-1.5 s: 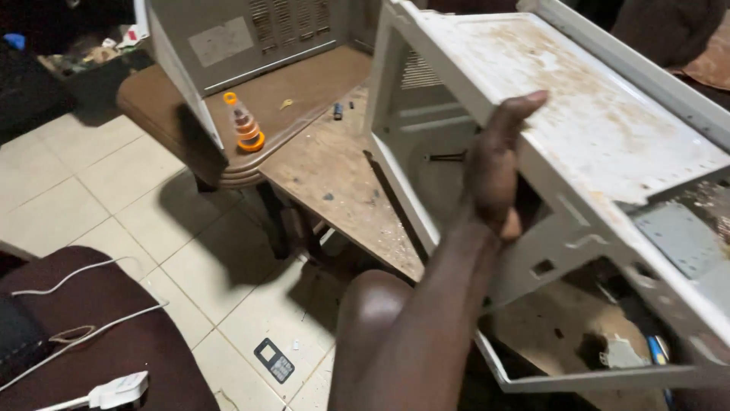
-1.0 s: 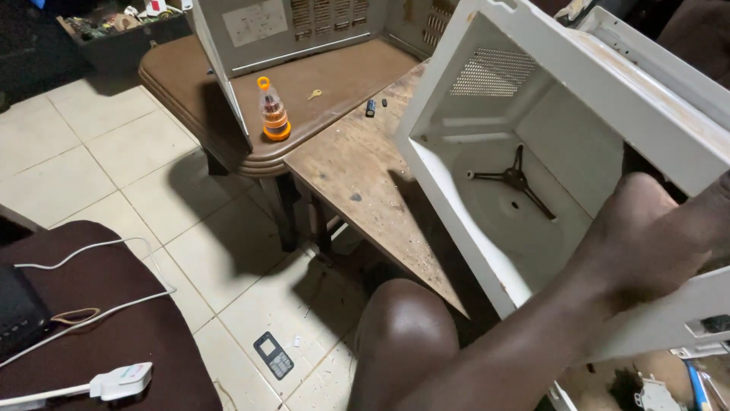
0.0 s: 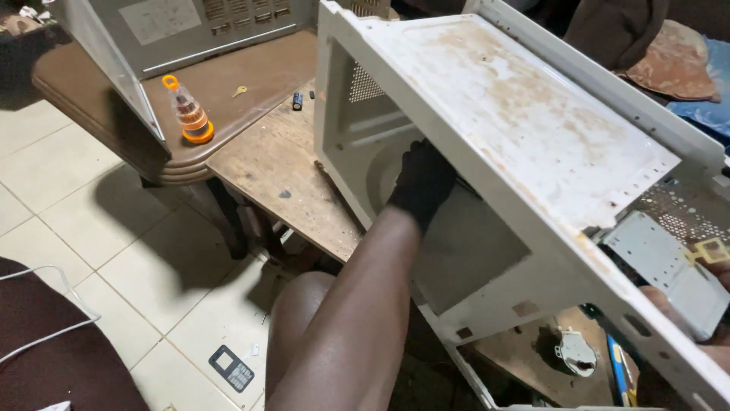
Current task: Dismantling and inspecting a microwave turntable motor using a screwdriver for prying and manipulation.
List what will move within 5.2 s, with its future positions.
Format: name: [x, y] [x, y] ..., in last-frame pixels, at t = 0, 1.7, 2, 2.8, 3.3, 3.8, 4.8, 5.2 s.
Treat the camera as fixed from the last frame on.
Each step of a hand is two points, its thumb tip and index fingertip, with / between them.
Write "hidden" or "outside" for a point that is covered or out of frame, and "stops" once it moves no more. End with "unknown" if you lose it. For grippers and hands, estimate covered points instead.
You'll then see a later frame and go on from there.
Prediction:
white microwave chassis: [513, 183] [445, 171] stops
brown three-armed turntable roller: [462, 183] outside outside outside outside outside outside outside
small round turntable motor: [576, 352] [576, 352] [576, 352] [614, 368] outside outside outside outside
left hand: [446, 171]/[449, 171] outside outside [600, 394]/[643, 368] outside outside outside outside
right hand: [665, 293]/outside outside outside outside outside outside outside outside

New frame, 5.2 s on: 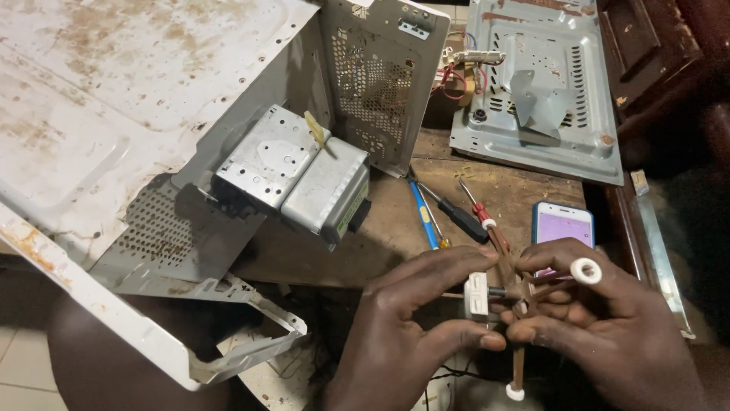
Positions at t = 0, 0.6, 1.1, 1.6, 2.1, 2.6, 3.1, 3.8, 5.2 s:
brown three-armed turntable roller: [520, 295] [510, 296] [495, 311] [497, 311] [498, 316] [577, 296] [589, 292] [533, 279] [531, 282]
small round turntable motor: [479, 298] [461, 278] [448, 305] [449, 309] [460, 309] [464, 278] [481, 301] [445, 250] [478, 278]
left hand: [493, 326]/[496, 262] [472, 304]/[460, 243] [455, 258]/[457, 314] [458, 263]/[461, 322] [467, 284]/[461, 288] [480, 307]/[464, 258] [495, 332]/[487, 259] [442, 269]/[434, 225] [489, 325]/[478, 237]
right hand: [517, 332]/[522, 268] [510, 327]/[520, 280] [490, 353]/[495, 311] [491, 354]/[493, 312] [501, 356]/[505, 300] [608, 321]/[570, 262] [598, 305]/[565, 258] [553, 272]/[552, 265] [534, 300]/[524, 241]

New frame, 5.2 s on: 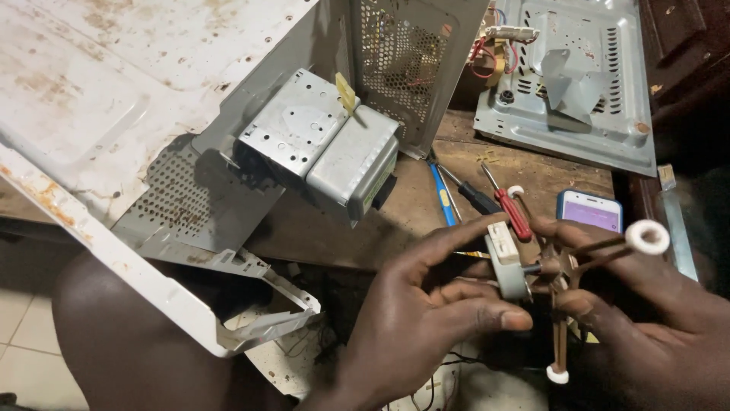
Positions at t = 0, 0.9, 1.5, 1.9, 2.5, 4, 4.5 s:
brown three-armed turntable roller: [559, 271] [556, 294] [548, 295] [541, 291] [565, 281] [599, 285] [567, 301]
small round turntable motor: [508, 263] [502, 274] [492, 270] [489, 281] [497, 285] [455, 263] [461, 271]
left hand: [518, 311]/[506, 220] [501, 310]/[508, 233] [504, 298]/[514, 254] [491, 273]/[498, 258] [501, 283]/[505, 252] [421, 241]/[469, 229] [471, 291]/[479, 226]
right hand: [560, 289]/[554, 227] [546, 307]/[536, 247] [550, 335]/[550, 271] [548, 335]/[544, 295] [566, 325]/[581, 259] [628, 317]/[599, 240] [598, 319]/[552, 255]

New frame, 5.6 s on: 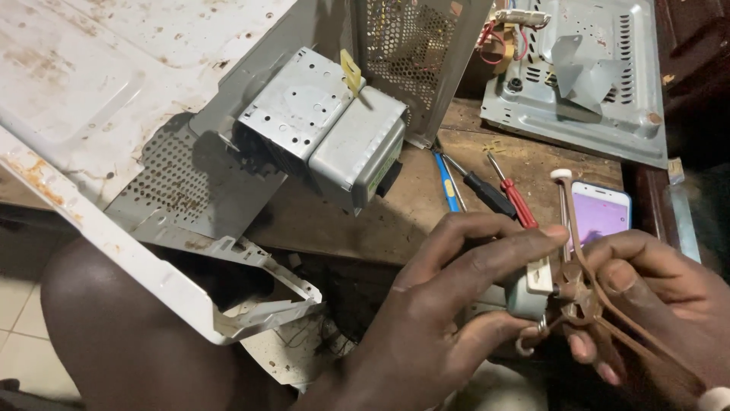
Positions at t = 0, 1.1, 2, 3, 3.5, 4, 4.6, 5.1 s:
brown three-armed turntable roller: [577, 297] [548, 278] [531, 266] [534, 261] [573, 329] [521, 247] [555, 316] [525, 258]
small round turntable motor: [530, 288] [508, 270] [490, 247] [495, 248] [529, 297] [481, 237] [515, 293] [486, 246]
left hand: [518, 312]/[549, 237] [506, 300]/[517, 227] [510, 291]/[484, 207] [491, 278]/[505, 215] [519, 328]/[539, 246] [483, 263]/[467, 187] [509, 317]/[526, 240] [479, 273]/[477, 199]
right hand: [613, 272]/[586, 272] [545, 291]/[537, 235] [549, 282]/[550, 267] [612, 334]/[642, 356] [641, 239]/[655, 294] [574, 361]/[626, 370] [601, 255]/[650, 322] [569, 337]/[643, 374]

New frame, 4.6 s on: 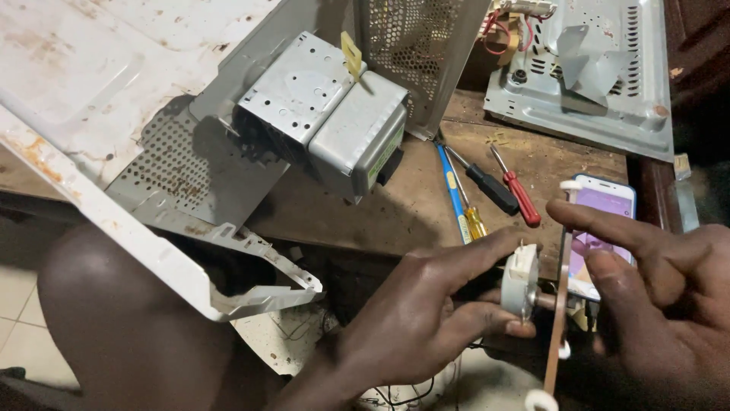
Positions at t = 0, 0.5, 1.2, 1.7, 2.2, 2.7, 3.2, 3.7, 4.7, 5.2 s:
brown three-armed turntable roller: [560, 306] [530, 248] [579, 323] [517, 235] [552, 292] [576, 305] [512, 229] [608, 365] [538, 256] [584, 329]
small round turntable motor: [520, 282] [491, 235] [540, 302] [473, 220] [526, 278] [526, 280] [470, 221] [565, 338] [500, 245] [543, 303]
left hand: [513, 306]/[532, 229] [483, 262]/[483, 188] [519, 323]/[560, 259] [478, 251]/[475, 202] [526, 305]/[535, 236] [512, 307]/[521, 217] [473, 251]/[452, 171] [543, 356]/[592, 289] [499, 272]/[503, 207] [533, 338]/[570, 266]
right hand: [609, 245]/[658, 312] [573, 329]/[649, 367] [595, 229]/[662, 246] [575, 329]/[548, 307] [582, 319]/[553, 289] [621, 240]/[610, 248] [517, 374]/[505, 346] [614, 238]/[640, 251] [526, 326]/[524, 264] [606, 220]/[630, 197]

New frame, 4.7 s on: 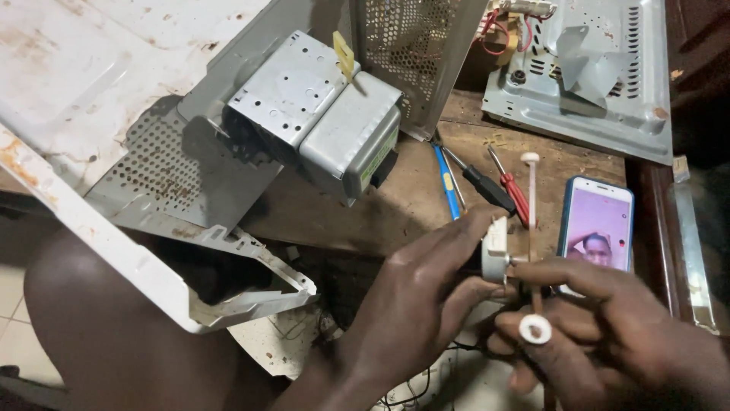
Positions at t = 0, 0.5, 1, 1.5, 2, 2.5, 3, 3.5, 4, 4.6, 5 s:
brown three-armed turntable roller: [534, 263] [579, 337] [550, 274] [547, 298] [538, 269] [588, 243] [528, 274] [541, 267] [526, 255] [512, 266] [550, 273]
small round turntable motor: [495, 251] [538, 312] [502, 261] [505, 279] [514, 288] [535, 251] [493, 249] [493, 253] [482, 238] [472, 244] [499, 278]
left hand: [493, 279]/[498, 212] [527, 348]/[566, 274] [516, 303]/[513, 213] [508, 318]/[511, 227] [491, 282]/[522, 245] [481, 284]/[514, 207] [492, 270]/[492, 225] [499, 286]/[505, 211] [478, 273]/[489, 166] [475, 275]/[500, 208] [494, 300]/[524, 242]
right hand: [521, 332]/[520, 269] [602, 225]/[628, 201] [581, 289]/[575, 230] [548, 355]/[569, 248] [529, 287]/[515, 235] [568, 271]/[578, 207] [515, 313]/[527, 242] [533, 286]/[525, 220] [498, 288]/[519, 220] [499, 299]/[513, 237] [524, 290]/[521, 230]

